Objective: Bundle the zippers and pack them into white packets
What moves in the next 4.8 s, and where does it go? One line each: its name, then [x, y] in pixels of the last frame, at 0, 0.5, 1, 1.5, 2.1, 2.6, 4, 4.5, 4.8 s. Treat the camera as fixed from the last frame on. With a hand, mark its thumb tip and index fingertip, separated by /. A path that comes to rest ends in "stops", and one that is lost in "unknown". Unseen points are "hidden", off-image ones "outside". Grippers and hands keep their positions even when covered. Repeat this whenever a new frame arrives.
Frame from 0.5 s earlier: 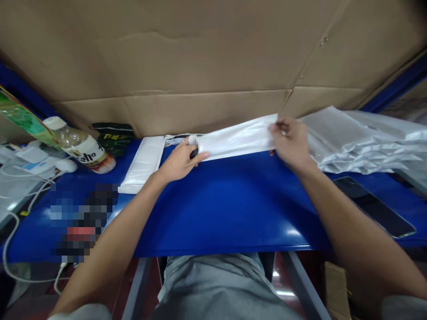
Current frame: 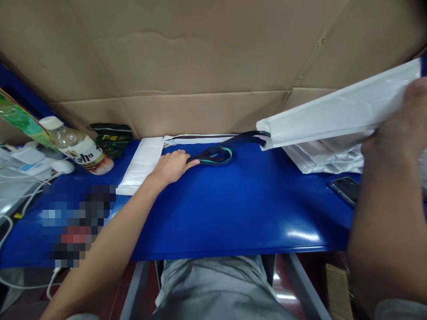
white padded packet: [255, 143] [275, 146] [152, 149] [144, 164] [140, 161] stops
white padded packet: [334, 128] [334, 128] [334, 128] [334, 128] [334, 128] [334, 128] [332, 128] [237, 163] [225, 164]
dark and teal zipper bundle: [215, 156] [209, 161] [209, 161] [209, 161] [216, 157] [217, 149] [217, 139] stops
left hand: [198, 159]/[188, 164] [197, 153]/[187, 152] [150, 147]/[151, 129] [161, 158]/[138, 138] [192, 161]/[194, 141] [179, 156]/[189, 149] [188, 158]/[185, 158] [207, 161]/[204, 140] [198, 154]/[193, 153]

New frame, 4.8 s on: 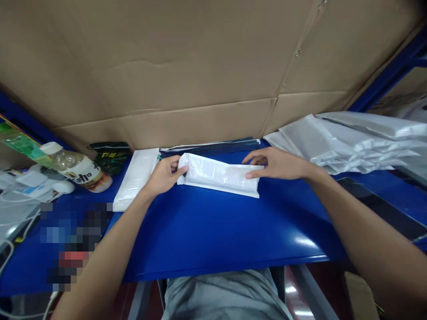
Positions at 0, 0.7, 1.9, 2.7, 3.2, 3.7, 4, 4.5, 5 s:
white padded packet: [219, 175] [214, 169] [312, 108] [145, 171] [143, 174] [141, 176] [136, 176] stops
brown, black and white zipper bundle: hidden hidden [201, 167] [204, 177] [204, 177] [203, 178] [206, 179] [216, 164] [211, 151]
left hand: [192, 167]/[188, 165] [203, 182]/[197, 174] [197, 177]/[185, 180] [143, 160]/[141, 149] unknown
right hand: [245, 176]/[242, 167] [241, 172]/[236, 161] [308, 104]/[303, 106] [237, 154]/[236, 150] [229, 170]/[221, 166] [223, 182]/[215, 174] [223, 179]/[219, 178] [232, 167]/[221, 169] [246, 152]/[241, 154]

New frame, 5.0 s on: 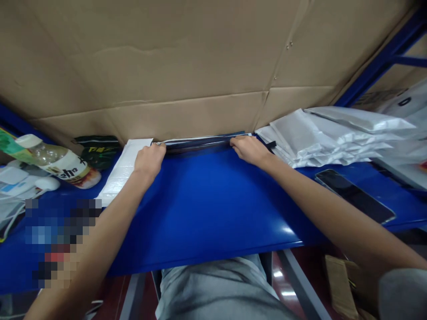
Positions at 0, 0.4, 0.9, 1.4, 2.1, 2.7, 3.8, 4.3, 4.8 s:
white padded packet: [298, 132] [298, 132] [294, 132] [234, 166] [208, 164] [211, 161] [216, 165] [215, 162] [278, 118]
left hand: [155, 156]/[162, 153] [165, 165]/[167, 162] [172, 170]/[171, 164] [191, 174]/[190, 150] [175, 152]/[170, 156] [187, 163]/[182, 162] [202, 177]/[193, 170] [203, 173]/[184, 178] [183, 165]/[169, 173]
right hand: [238, 147]/[234, 149] [257, 141]/[255, 140] [295, 134]/[296, 118] [241, 171]/[229, 155] unknown

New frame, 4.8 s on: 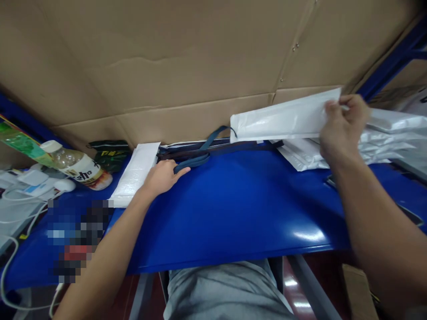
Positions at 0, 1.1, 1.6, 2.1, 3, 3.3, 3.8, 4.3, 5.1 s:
white padded packet: [286, 119] [164, 155] [139, 173] [141, 173] [133, 171] stops
white padded packet: hidden hidden hidden hidden [298, 141] [298, 141] [298, 141] [298, 141] [292, 127]
blue, brown and black zipper bundle: [195, 158] [199, 166] [199, 166] [199, 166] [202, 151] [205, 147] [213, 147] [215, 148] [209, 149]
left hand: [189, 167]/[176, 175] [154, 157]/[153, 141] [149, 164]/[131, 151] [159, 174]/[134, 154] [166, 163]/[172, 164] [164, 160]/[171, 159] [165, 160]/[171, 157] [172, 163]/[177, 158] [192, 172]/[194, 167]
right hand: [333, 100]/[330, 104] [247, 141]/[244, 142] [242, 151]/[238, 151] [236, 163]/[230, 158] [232, 158]/[230, 160] [239, 146]/[231, 138] [261, 137]/[251, 135] unknown

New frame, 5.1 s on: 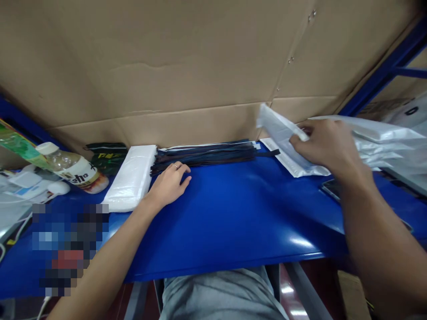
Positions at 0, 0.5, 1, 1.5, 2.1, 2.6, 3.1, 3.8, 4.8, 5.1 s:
white padded packet: [288, 135] [224, 177] [220, 171] [218, 180] [220, 177] [221, 177] [269, 135] [215, 199] [137, 176] [139, 177]
dark brown and navy zipper bundle: hidden hidden hidden hidden hidden hidden [204, 176] [192, 174] stops
left hand: [190, 177]/[192, 171] [196, 172]/[193, 170] [191, 168]/[196, 167] [209, 189]/[206, 179] [210, 186]/[199, 176] [210, 188]/[198, 178] [198, 187]/[185, 187] [209, 184]/[211, 167] [153, 177]/[138, 155] [161, 166]/[148, 147]
right hand: [295, 136]/[298, 132] [244, 185]/[238, 173] [244, 179]/[238, 168] [236, 185]/[227, 173] [243, 168]/[241, 175] [243, 167]/[243, 173] [304, 122]/[307, 125] [238, 161]/[235, 150] [232, 173]/[226, 163] [226, 180]/[216, 168]

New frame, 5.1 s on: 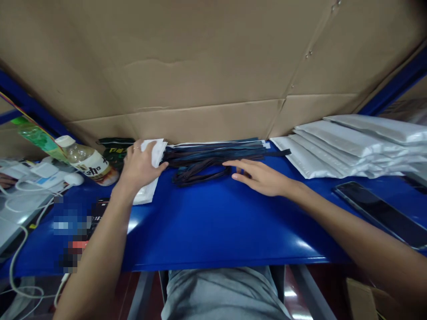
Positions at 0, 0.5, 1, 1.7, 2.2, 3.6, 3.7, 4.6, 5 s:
white padded packet: [298, 157] [298, 157] [298, 157] [298, 157] [305, 152] [228, 163] [229, 163] [230, 171] [226, 170]
dark brown and navy zipper bundle: [202, 172] [217, 173] [226, 163] [222, 148] stops
left hand: [169, 162]/[157, 142] [195, 172]/[195, 164] [180, 164]/[185, 162] [172, 163]/[167, 149] [163, 170]/[149, 149] [190, 161]/[188, 160] [192, 163]/[197, 162] [211, 182]/[200, 181] [208, 176]/[193, 175]
right hand: [234, 177]/[224, 165] [223, 171]/[228, 176] [245, 173]/[231, 160] [285, 144]/[285, 136] [289, 160]/[296, 155] [252, 175]/[247, 165] [249, 174]/[245, 164] [247, 165]/[242, 170] [252, 161]/[249, 167]

